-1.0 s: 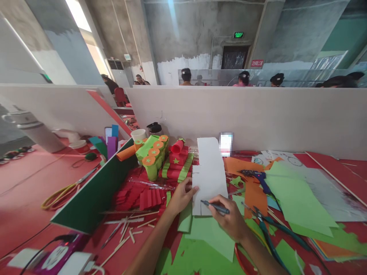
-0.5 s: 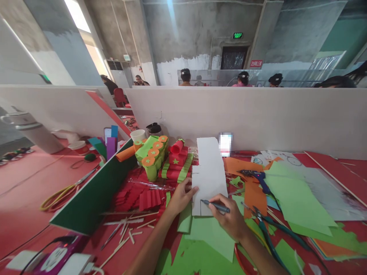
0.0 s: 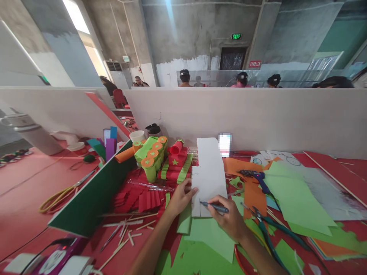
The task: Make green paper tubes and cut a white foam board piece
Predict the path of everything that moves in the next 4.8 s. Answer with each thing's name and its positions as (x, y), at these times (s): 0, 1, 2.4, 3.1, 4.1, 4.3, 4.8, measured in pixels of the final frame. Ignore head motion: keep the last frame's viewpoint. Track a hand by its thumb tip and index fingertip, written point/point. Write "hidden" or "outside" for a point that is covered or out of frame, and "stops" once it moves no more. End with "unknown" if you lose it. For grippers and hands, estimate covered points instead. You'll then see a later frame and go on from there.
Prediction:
blue-grey pen: (216, 207) (216, 198) (215, 196) (214, 195) (215, 194) (215, 193) (214, 189)
right hand: (209, 206)/(208, 207) (210, 199)/(209, 199) (210, 196)/(208, 196) (210, 196)/(209, 197) (210, 194)/(209, 194) (210, 193)/(208, 193) (210, 190)/(208, 189)

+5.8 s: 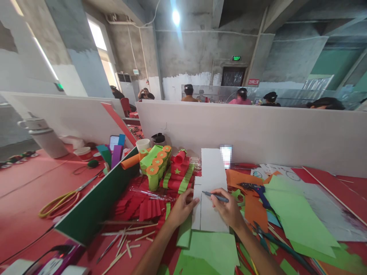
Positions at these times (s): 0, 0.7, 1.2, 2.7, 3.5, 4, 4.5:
white foam board piece: (212, 189) (212, 189) (212, 189) (212, 189) (191, 178) stops
blue-grey pen: (216, 196) (215, 190) (215, 190) (221, 190) (236, 182) (224, 178) (225, 178)
left hand: (200, 199)/(201, 196) (201, 199)/(200, 194) (200, 199)/(200, 195) (201, 199)/(200, 195) (183, 186)/(184, 180) stops
right hand: (212, 196)/(210, 196) (211, 190)/(209, 188) (211, 191)/(209, 190) (218, 190)/(216, 191) (228, 192)/(225, 188) (225, 186)/(219, 183) (227, 191)/(221, 187)

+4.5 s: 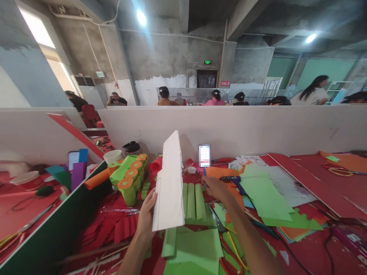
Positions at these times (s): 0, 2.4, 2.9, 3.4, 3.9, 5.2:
white foam board piece: (170, 184) hidden hidden hidden (178, 188) (162, 184)
blue-grey pen: (205, 176) (194, 178) (204, 172) (200, 166) (209, 162) (207, 171)
right hand: (209, 189)/(203, 186) (191, 195)/(186, 184) (204, 183)/(197, 179) (202, 175)/(197, 174) (202, 168)/(207, 169) (210, 183)/(205, 181)

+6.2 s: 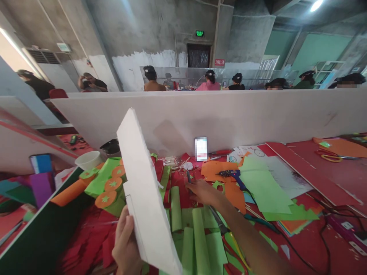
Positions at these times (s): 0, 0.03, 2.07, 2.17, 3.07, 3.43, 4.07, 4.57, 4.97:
white foam board piece: (146, 192) (145, 193) hidden hidden (186, 186) (192, 183) (189, 183) (193, 185) (194, 184)
blue-grey pen: (189, 178) (188, 178) (223, 188) (228, 191) (210, 199) (209, 199) (211, 210) stops
clear pen cap: hidden hidden hidden hidden (188, 210) (190, 211) (180, 211) (185, 216) (187, 214)
right hand: (193, 196)/(188, 191) (192, 196)/(187, 190) (224, 210)/(222, 206) (229, 211)/(227, 210) (197, 214)/(205, 220) (197, 219)/(198, 221) (213, 206)/(210, 210) stops

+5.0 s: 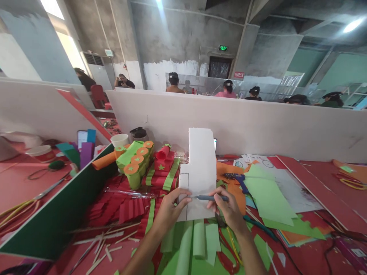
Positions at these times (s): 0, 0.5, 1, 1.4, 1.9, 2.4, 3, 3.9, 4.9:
white foam board piece: (200, 174) (206, 173) (193, 172) (185, 167) (177, 164) (183, 159) (194, 144) (177, 125) (186, 138)
blue-grey pen: (211, 198) (208, 206) (225, 190) (225, 192) hidden hidden hidden hidden hidden
clear pen cap: (190, 197) (197, 202) hidden hidden hidden hidden hidden hidden hidden
red-handled scissors: (225, 254) (225, 254) (225, 254) (225, 254) (225, 254) (225, 254) (229, 231) (225, 183) (212, 180)
left hand: (190, 198)/(191, 197) (193, 204)/(195, 201) (184, 192)/(172, 174) (179, 190)/(175, 188) (191, 198)/(188, 192) (192, 192)/(186, 178) (198, 170)/(194, 162) (192, 154)/(185, 146) (190, 159)/(189, 152)
right hand: (215, 195)/(210, 198) (201, 209)/(199, 208) (223, 191)/(219, 183) (223, 189)/(220, 181) (209, 191)/(207, 190) (229, 246)/(223, 223) (230, 231)/(224, 218) (222, 189)/(215, 182) (207, 183)/(203, 180)

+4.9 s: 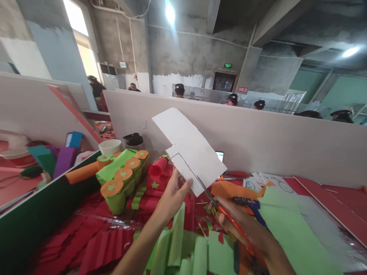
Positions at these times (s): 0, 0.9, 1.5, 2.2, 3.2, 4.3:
white foam board piece: (190, 150) (189, 149) (187, 147) (192, 149) (195, 151) (198, 153)
red-handled scissors: (224, 212) (218, 212) (214, 212) (211, 210) (212, 209) (211, 212)

